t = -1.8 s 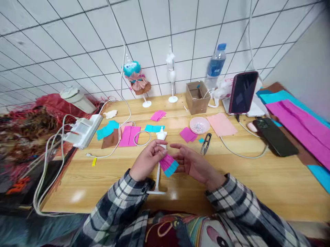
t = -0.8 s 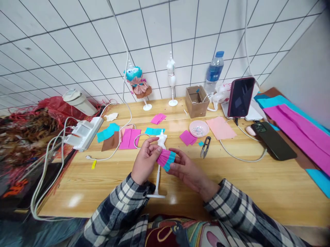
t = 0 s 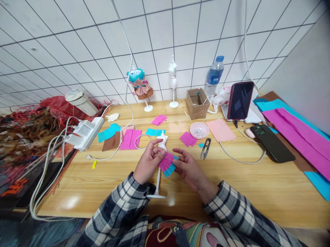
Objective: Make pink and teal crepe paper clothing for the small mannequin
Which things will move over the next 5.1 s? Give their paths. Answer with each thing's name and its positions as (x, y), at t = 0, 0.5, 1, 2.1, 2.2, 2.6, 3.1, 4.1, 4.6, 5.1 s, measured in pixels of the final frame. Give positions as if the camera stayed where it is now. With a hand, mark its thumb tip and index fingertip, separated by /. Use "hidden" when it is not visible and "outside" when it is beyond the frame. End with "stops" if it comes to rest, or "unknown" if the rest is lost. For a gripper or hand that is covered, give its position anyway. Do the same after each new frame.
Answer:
pink and teal pleated paper skirt: (168, 163) (170, 165) (167, 161) (170, 166) (170, 166) (173, 167) (174, 164) (169, 167) (162, 159) (165, 161)
left hand: (167, 151)/(163, 141) (172, 164)/(170, 147) (167, 156)/(165, 145) (171, 161)/(168, 148) (172, 161)/(169, 148) (173, 164)/(170, 148) (173, 168)/(170, 151) (165, 148)/(160, 148) (156, 143)/(171, 141) (163, 150)/(170, 142)
right hand: (173, 160)/(174, 150) (174, 159)/(174, 150) (177, 157)/(176, 149) (176, 158)/(176, 147) (175, 158)/(175, 148) (176, 157)/(177, 148) (178, 153)/(180, 145) (172, 163)/(170, 152) (167, 151)/(171, 142) (169, 154)/(174, 142)

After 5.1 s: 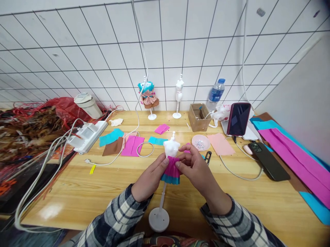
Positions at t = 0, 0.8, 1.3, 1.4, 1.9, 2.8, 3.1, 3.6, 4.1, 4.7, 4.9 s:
pink and teal pleated paper skirt: (171, 170) (171, 169) (171, 169) (171, 170) (171, 170) (169, 172) (169, 172) (168, 173) (167, 175) (165, 176) (165, 177)
small white mannequin on stand: (171, 150) (173, 152) (174, 150) (174, 151) (174, 152) (170, 153) (170, 154) (169, 154) (168, 155) (166, 156) (166, 157)
left hand: (170, 159)/(176, 152) (169, 159)/(174, 153) (169, 158)/(172, 151) (170, 159)/(173, 152) (172, 160)/(174, 154) (166, 163)/(167, 158) (167, 163)/(168, 159) (166, 164)/(168, 160) (166, 164)/(168, 160) (162, 165)/(166, 159) (162, 167)/(165, 163)
right hand: (176, 164)/(179, 152) (179, 160)/(182, 153) (178, 160)/(182, 153) (179, 160)/(182, 154) (177, 161)/(181, 152) (173, 162)/(174, 150) (173, 163)/(174, 151) (173, 164)/(174, 151) (173, 163)/(173, 152) (173, 165)/(169, 152) (171, 166)/(170, 154)

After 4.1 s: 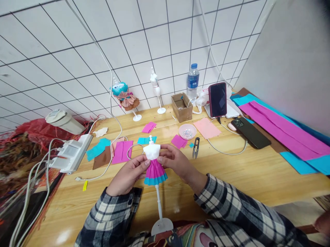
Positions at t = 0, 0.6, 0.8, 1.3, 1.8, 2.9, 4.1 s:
pink and teal pleated paper skirt: (155, 172) (153, 174) (153, 175) (143, 153) (147, 149) (151, 146) (150, 167)
small white mannequin on stand: (152, 153) (150, 154) (149, 156) (131, 139) (133, 137) (140, 131) (126, 154)
left hand: (152, 162)/(155, 157) (148, 164)/(153, 158) (148, 166)/(152, 161) (134, 149)/(137, 146) (136, 146)/(132, 134) (154, 159)/(151, 138) (135, 162)/(134, 141)
right hand: (157, 160)/(158, 149) (157, 161)/(154, 150) (156, 163)/(154, 152) (156, 170)/(149, 171) (162, 162)/(156, 163) (160, 169)/(153, 171) (170, 180)/(160, 184)

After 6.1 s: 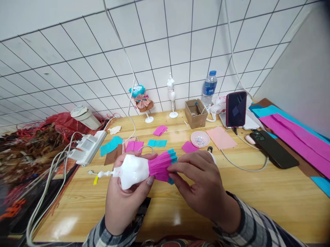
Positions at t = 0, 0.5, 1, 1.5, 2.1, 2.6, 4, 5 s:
pink and teal pleated paper skirt: (162, 166) (162, 167) (154, 166) (156, 168) (156, 175) (153, 190) (163, 135) (166, 155)
small white mannequin on stand: (135, 170) (135, 171) (127, 164) (133, 161) (150, 144) (145, 157) (164, 120) (157, 142)
left hand: (152, 175)/(138, 157) (154, 175)/(140, 158) (144, 172)/(132, 151) (148, 166)/(134, 147) (146, 159)/(149, 141) (149, 169)/(148, 139) (169, 159)/(171, 154) (172, 171)/(170, 166)
right hand: (173, 173)/(170, 171) (175, 171)/(174, 171) (177, 178)/(173, 164) (175, 175)/(168, 175) (187, 189)/(177, 207) (185, 201)/(176, 222) (168, 157)/(164, 153) (170, 157)/(168, 162)

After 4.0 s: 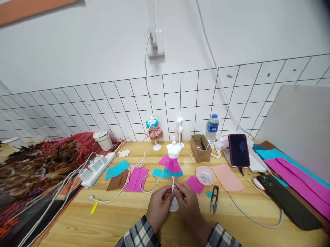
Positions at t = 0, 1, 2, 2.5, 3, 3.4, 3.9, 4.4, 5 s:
pink and teal pleated paper skirt: (172, 165) (173, 187) (168, 202) (159, 201) (156, 196) (159, 197) (163, 197) stops
small white mannequin on stand: (174, 151) (165, 172) (149, 200) (135, 200) (134, 205) (133, 210) (139, 211) stops
left hand: (175, 193)/(177, 187) (177, 207)/(176, 202) (166, 218)/(166, 205) (148, 204)/(141, 187) unknown
right hand: (175, 190)/(171, 184) (177, 190)/(175, 195) (186, 203)/(183, 205) (183, 201)/(175, 196) (171, 206)/(167, 198) (174, 201)/(173, 200) (174, 199)/(173, 198) (175, 199)/(175, 200) (176, 200)/(175, 201)

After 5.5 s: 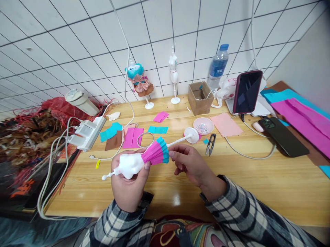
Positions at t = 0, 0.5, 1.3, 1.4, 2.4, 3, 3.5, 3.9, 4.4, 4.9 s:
pink and teal pleated paper skirt: (156, 152) (156, 153) (154, 151) (154, 151) (153, 159) (155, 155) (155, 157) stops
small white mannequin on stand: (130, 165) (130, 163) (129, 160) (130, 159) (129, 159) (133, 151) (132, 155) stops
left hand: (150, 160)/(135, 155) (147, 160)/(134, 152) (145, 158)/(134, 149) (146, 159)/(136, 149) (140, 158)/(135, 154) (138, 165)/(137, 145) (145, 162)/(136, 146) (143, 162)/(137, 147) (144, 159)/(139, 147) (147, 158)/(140, 151)
right hand: (168, 153)/(168, 154) (169, 154)/(167, 154) (171, 153)/(171, 157) (175, 152)/(175, 157) (177, 158)/(170, 157) stops

